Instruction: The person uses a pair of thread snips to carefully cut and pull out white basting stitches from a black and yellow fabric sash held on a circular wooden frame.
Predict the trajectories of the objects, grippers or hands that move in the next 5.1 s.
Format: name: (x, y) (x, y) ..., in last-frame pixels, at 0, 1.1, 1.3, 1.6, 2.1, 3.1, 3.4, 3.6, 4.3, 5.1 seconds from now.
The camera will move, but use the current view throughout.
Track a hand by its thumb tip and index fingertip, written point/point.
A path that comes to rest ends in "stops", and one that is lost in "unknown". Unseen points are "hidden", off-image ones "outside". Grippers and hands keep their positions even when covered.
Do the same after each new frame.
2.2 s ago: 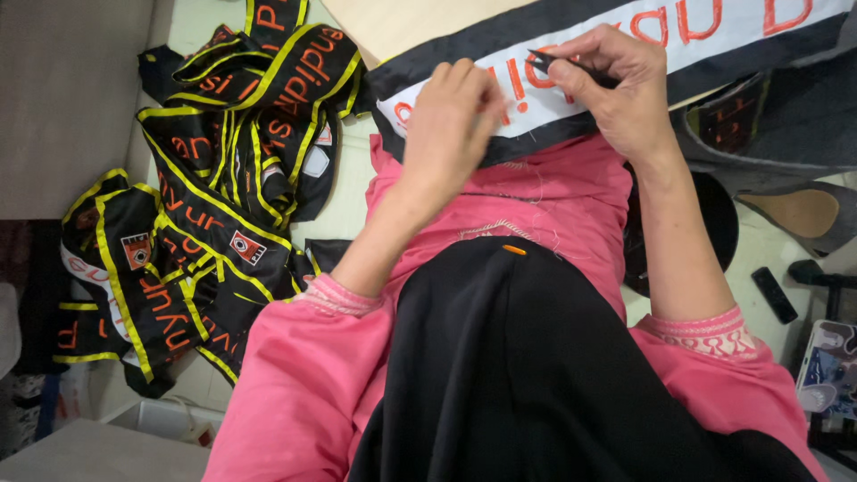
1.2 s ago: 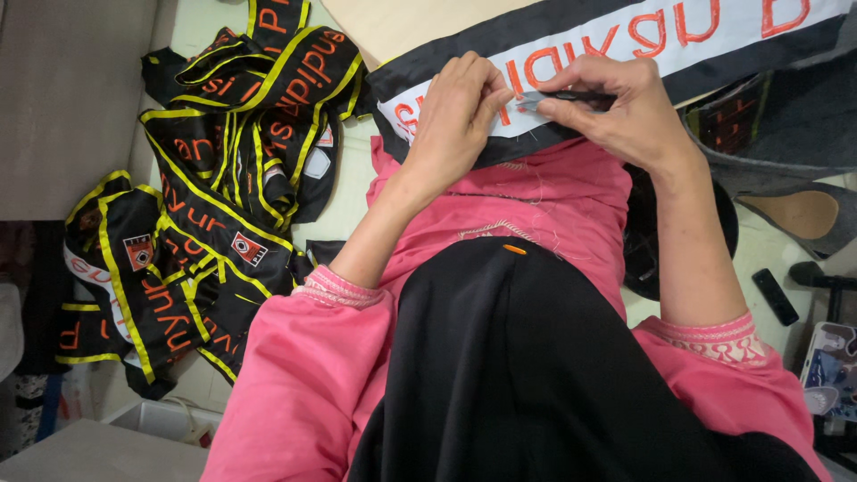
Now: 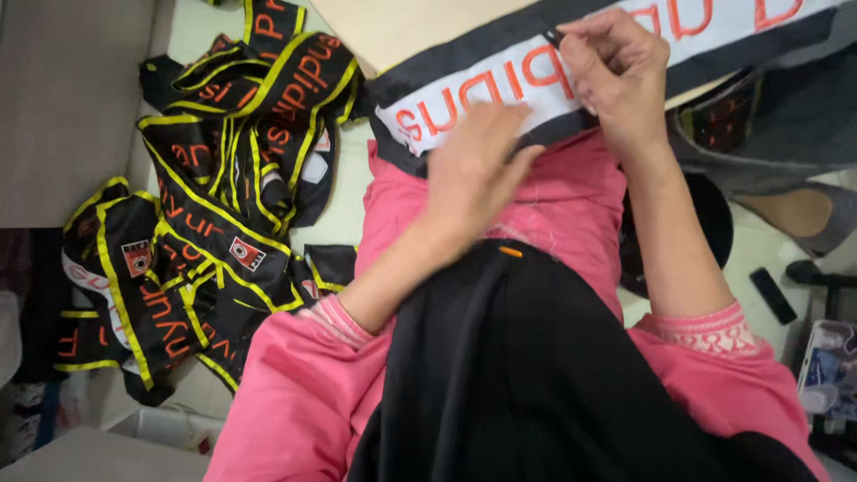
black embroidered sash with yellow trim: (562, 78) (561, 79) (565, 77) (580, 62) (581, 59) (589, 55) (601, 47) (565, 67) (589, 66) (615, 42)
black thread snips: (560, 40) (588, 64) (614, 52) (562, 113) (553, 109) (532, 108) (541, 84) (562, 58) (633, 40) (584, 82)
left hand: (544, 158)/(547, 122) (507, 133)/(499, 118) (490, 125)/(473, 121) (508, 119)/(492, 115) (501, 111)/(493, 118) (498, 90)/(481, 89) (488, 74)/(463, 67) (543, 175)/(535, 172) (517, 64)/(522, 20) (521, 78)/(515, 82)
right hand: (566, 37)/(565, 38) (568, 63)/(573, 52) (587, 57)/(592, 43) (544, 125)/(550, 99) (529, 121)/(530, 100) (509, 122)/(509, 103) (515, 85)/(518, 83) (545, 56)/(548, 53) (601, 37)/(610, 27) (559, 86)/(573, 78)

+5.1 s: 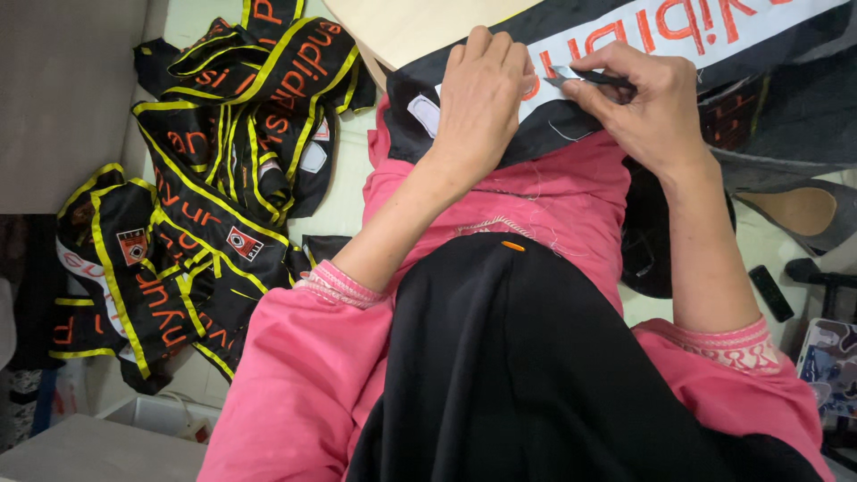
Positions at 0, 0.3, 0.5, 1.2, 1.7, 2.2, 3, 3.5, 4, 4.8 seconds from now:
black embroidered sash with yellow trim: (623, 37) (625, 34) (623, 32) (634, 35) (628, 31) (632, 33) (591, 63) (572, 52) (590, 25) (587, 20)
black thread snips: (589, 78) (588, 77) (596, 71) (577, 72) (578, 74) (562, 81) (613, 19) (594, 40) (574, 62) (574, 59)
left hand: (526, 73)/(520, 77) (519, 64)/(518, 70) (514, 60)/(514, 70) (526, 66)/(522, 76) (527, 62)/(522, 74) (530, 58)/(523, 70) (514, 110)/(512, 101) (529, 56)/(525, 59) (511, 39)/(508, 48) (522, 62)/(504, 48)
right hand: (564, 82)/(578, 74) (564, 80)/(577, 71) (569, 73)/(577, 61) (550, 75)/(565, 69) (555, 75)/(561, 70) (540, 88)/(545, 75) (590, 16)/(607, 20) unknown

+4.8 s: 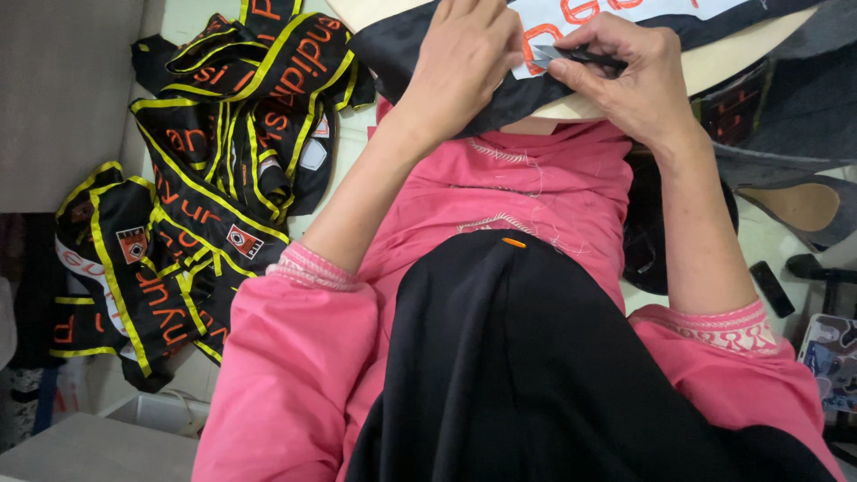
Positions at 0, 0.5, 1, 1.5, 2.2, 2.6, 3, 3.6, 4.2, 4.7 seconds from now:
black embroidered sash with yellow trim: (589, 16) (593, 14) (558, 51) (584, 20) (596, 12) (599, 13) (616, 4) (625, 14) (613, 9) outside
black thread snips: (576, 56) (571, 57) (579, 28) (574, 48) (564, 59) (543, 80) (566, 47) (528, 62) (621, 42) (701, 26)
left hand: (524, 59)/(506, 45) (512, 35)/(508, 40) (548, 165)/(557, 168) (504, 67)/(494, 78) (507, 66)/(495, 68) (495, 61)/(487, 74) (565, 181)/(511, 199) (450, 12)/(449, 2) (462, 18)/outside (629, 42)/(630, 14)
right hand: (549, 66)/(558, 54) (535, 54)/(546, 55) (556, 30)/(566, 20) (542, 49)/(553, 34) (537, 66)/(549, 51) (520, 90)/(526, 72) (541, 41)/(549, 35) (500, 67)/(511, 55) outside/(818, 6) (682, 15)/(699, 5)

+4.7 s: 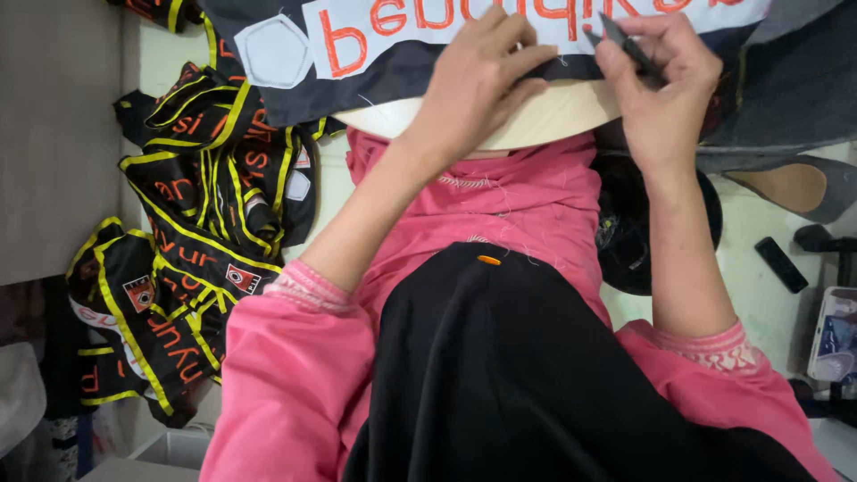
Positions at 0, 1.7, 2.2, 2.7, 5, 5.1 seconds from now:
black embroidered sash with yellow trim: (549, 33) (486, 31) (482, 16) (490, 35) (458, 49) (453, 44)
black thread snips: (627, 48) (551, 31) hidden hidden outside outside
left hand: (554, 75)/(551, 48) (456, 100)/(442, 48) (321, 79)/(334, 15) outside outside outside
right hand: (607, 39)/(621, 28) (514, 43)/(525, 18) unknown

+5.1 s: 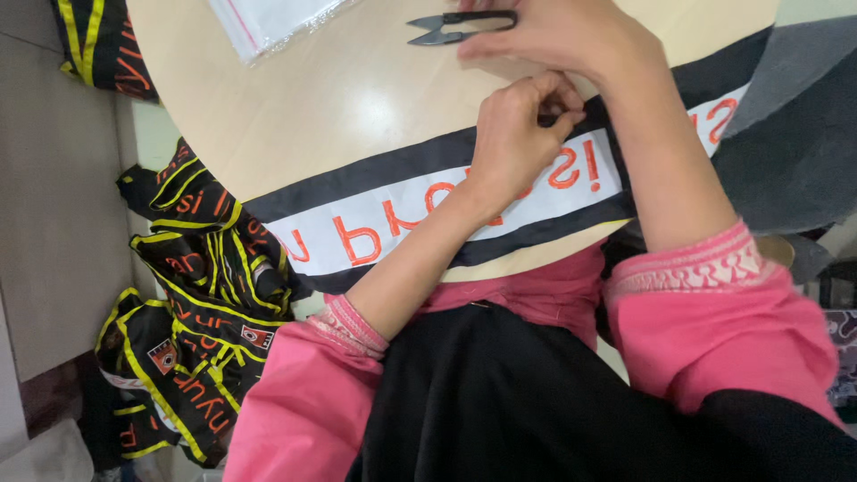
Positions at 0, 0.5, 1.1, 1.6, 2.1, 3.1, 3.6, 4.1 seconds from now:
black embroidered sash with yellow trim: (435, 204) (437, 205) (521, 182) (520, 174) (532, 190) (469, 177) (491, 175) (499, 167)
black thread snips: (462, 25) (626, 3) (660, 81) (620, 90) (544, 36) (519, 25) stops
left hand: (575, 117)/(575, 112) (575, 118)/(563, 84) (577, 65)/(582, 71) (586, 58)/(588, 61) (522, 67)/(509, 77) (370, 113)/(352, 128) (521, 210)/(519, 133) (522, 208)/(521, 134)
right hand: (465, 53)/(470, 19) outside (628, 84)/(621, 66) (594, 103)/(596, 80) (520, 44)/(538, 10) (719, 114)/(764, 65) (606, 162)/(633, 101) (723, 130)/(765, 74)

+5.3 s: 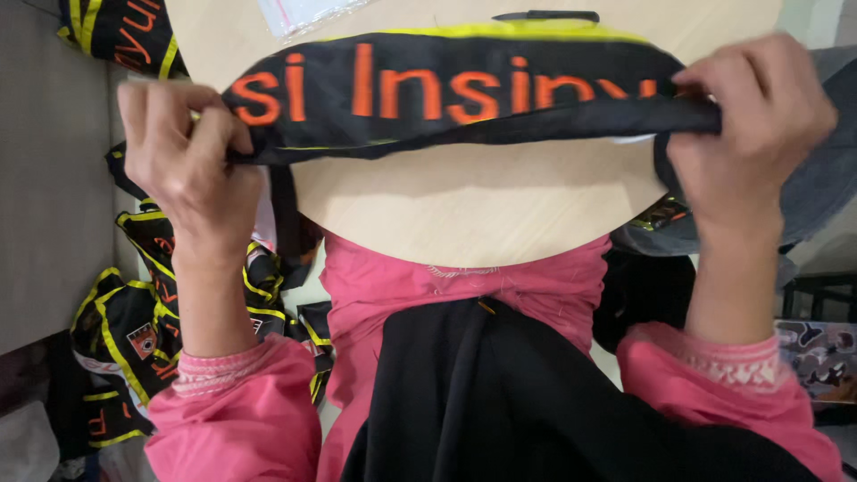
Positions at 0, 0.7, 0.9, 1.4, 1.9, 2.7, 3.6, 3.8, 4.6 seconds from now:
black embroidered sash with yellow trim: (435, 96) (424, 131) (441, 147) (426, 198) (438, 220) (451, 214) (462, 215) stops
black thread snips: (546, 17) (546, 17) (546, 17) (546, 17) (643, 39) (547, 175) (560, 166) stops
left hand: (206, 143)/(220, 151) (438, 168)/(451, 107) (531, 205)/(541, 150) (567, 154)/(551, 123) (481, 126)/(481, 120) (490, 131)/(491, 125) (513, 151)/(512, 141) (516, 156)/(517, 149) (521, 165)/(520, 160)
right hand: (717, 64)/(692, 78) (695, 147)/(677, 136) (728, 171)/(709, 140) (565, 37)/(575, 5) outside/(657, 11) (526, 176)/(540, 162) (533, 170)/(564, 156) stops

